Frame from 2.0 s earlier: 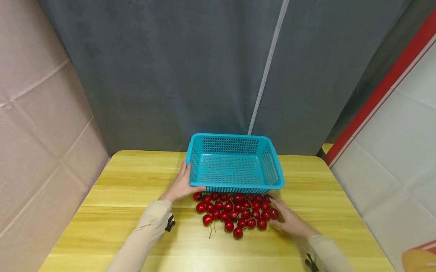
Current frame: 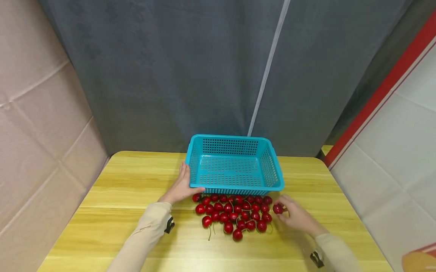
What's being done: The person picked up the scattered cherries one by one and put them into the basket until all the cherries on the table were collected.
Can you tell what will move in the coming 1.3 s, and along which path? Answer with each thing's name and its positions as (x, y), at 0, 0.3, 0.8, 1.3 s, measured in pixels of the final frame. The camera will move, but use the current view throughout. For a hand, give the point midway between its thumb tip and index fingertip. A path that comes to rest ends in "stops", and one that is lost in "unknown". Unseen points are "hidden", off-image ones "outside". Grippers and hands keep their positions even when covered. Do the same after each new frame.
red cherry: (278, 209) (277, 199) (270, 177) (258, 162)
right hand: (277, 213) (276, 203) (268, 181) (256, 166)

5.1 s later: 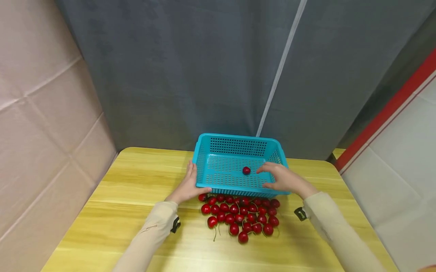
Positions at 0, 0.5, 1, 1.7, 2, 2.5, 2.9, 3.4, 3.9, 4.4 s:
red cherry: (274, 221) (274, 221) (274, 221) (274, 222) (274, 222) (279, 218) (282, 211) (282, 193) (271, 174) (257, 162)
right hand: (259, 182) (273, 209) (276, 223) (273, 226) (274, 226) (279, 221) (282, 215) (281, 197) (270, 178) (256, 165)

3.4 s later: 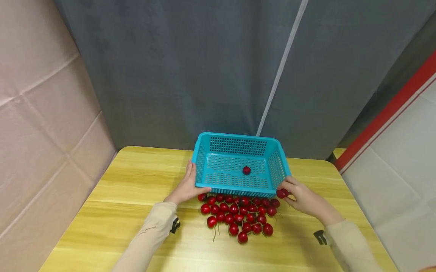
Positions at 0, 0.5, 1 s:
red cherry: (282, 193) (271, 174) (257, 161)
right hand: (281, 197) (270, 178) (256, 165)

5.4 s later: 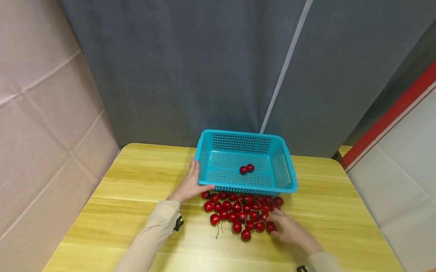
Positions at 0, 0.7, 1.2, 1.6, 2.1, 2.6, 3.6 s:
red cherry: (271, 227) (271, 227) (275, 226) (277, 217) (278, 197) (269, 167) (256, 152)
right hand: (269, 229) (269, 232) (272, 230) (276, 222) (276, 202) (266, 172) (256, 154)

